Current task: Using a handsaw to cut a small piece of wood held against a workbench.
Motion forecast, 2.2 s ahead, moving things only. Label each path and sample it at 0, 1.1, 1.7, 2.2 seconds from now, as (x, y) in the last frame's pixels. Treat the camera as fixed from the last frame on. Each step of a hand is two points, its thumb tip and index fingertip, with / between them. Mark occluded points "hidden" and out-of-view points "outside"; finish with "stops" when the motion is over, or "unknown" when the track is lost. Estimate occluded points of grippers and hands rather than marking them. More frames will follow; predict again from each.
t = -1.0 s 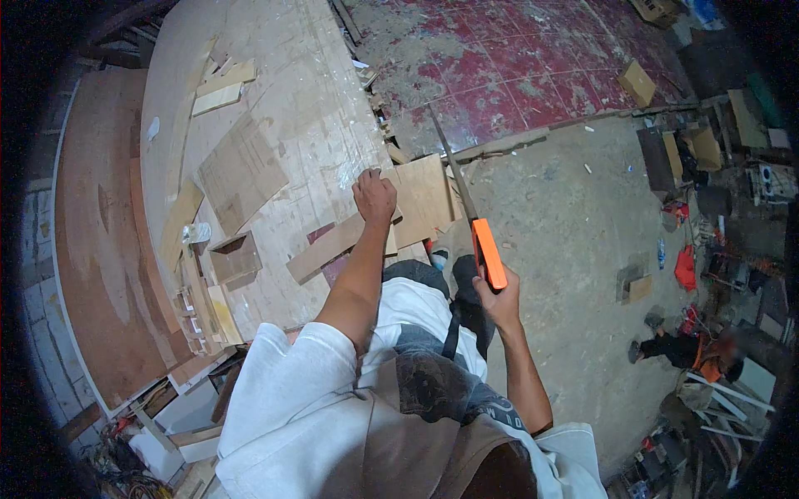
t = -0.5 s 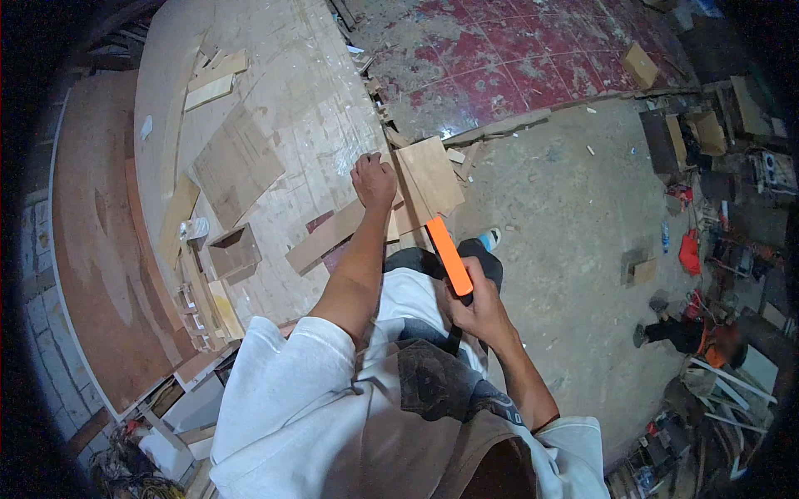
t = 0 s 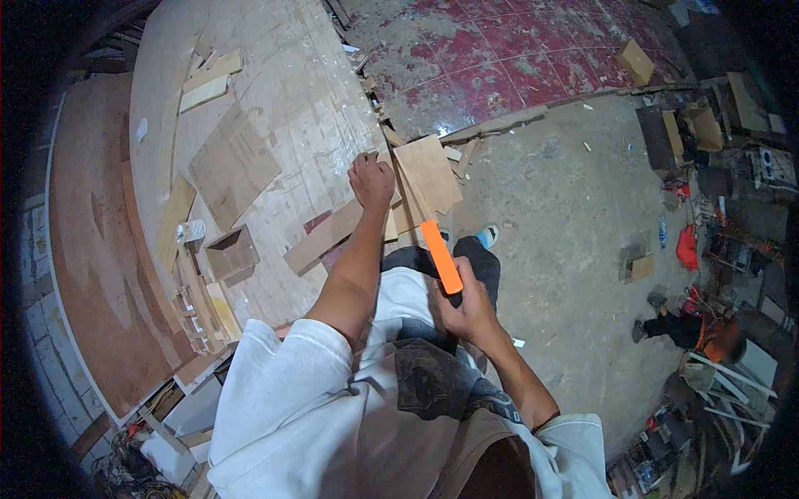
handsaw with orange handle: (431, 227) (406, 182) (401, 193) (397, 172)
right hand: (435, 289)/(445, 267) (410, 230)/(408, 208) (407, 233)/(406, 215) (403, 213)/(401, 192)

